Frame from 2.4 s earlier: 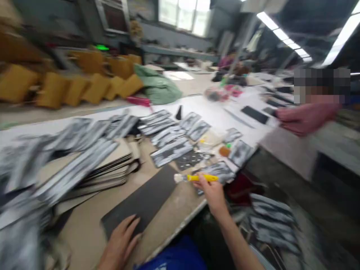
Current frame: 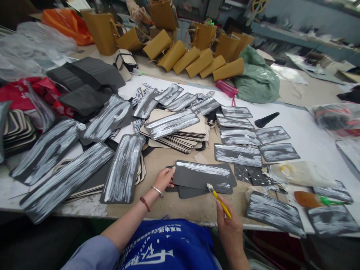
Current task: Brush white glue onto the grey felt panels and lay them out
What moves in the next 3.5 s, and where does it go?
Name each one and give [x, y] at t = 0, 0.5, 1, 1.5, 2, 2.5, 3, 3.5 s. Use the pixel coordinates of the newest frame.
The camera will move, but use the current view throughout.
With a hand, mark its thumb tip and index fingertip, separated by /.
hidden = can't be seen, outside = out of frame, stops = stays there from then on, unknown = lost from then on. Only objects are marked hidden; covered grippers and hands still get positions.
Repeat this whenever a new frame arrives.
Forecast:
yellow-handled glue brush: [219, 201] [198, 200] [250, 192] [235, 183] [196, 196] [201, 191] [194, 200] [240, 196]
grey felt panel: [202, 177] [204, 181] [205, 182] [203, 183] [204, 182] [203, 183] [203, 183] [204, 187]
left hand: [176, 169]/[175, 174] [177, 189]/[175, 189] [179, 190]/[176, 192] [180, 192]/[177, 193] [177, 192]/[176, 193] [176, 193]/[176, 193] [176, 193]/[175, 194] [179, 198]/[177, 201]
right hand: [217, 205]/[218, 196] [201, 201]/[198, 198] [249, 192]/[247, 189] [234, 188]/[232, 181] [199, 197]/[196, 193] [198, 192]/[197, 187] [201, 201]/[197, 197] [239, 200]/[236, 191]

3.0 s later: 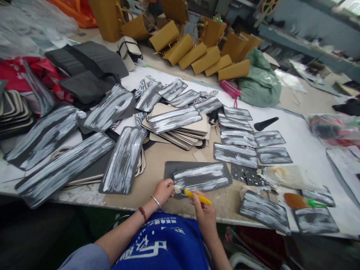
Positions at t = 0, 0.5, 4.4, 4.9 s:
yellow-handled glue brush: [193, 195] [237, 194] [308, 184] [286, 176]
grey felt panel: [201, 179] [215, 189] hidden hidden
right hand: [200, 196]/[196, 193] [236, 197]/[233, 189] [315, 184]/[306, 183] [286, 177]/[283, 176]

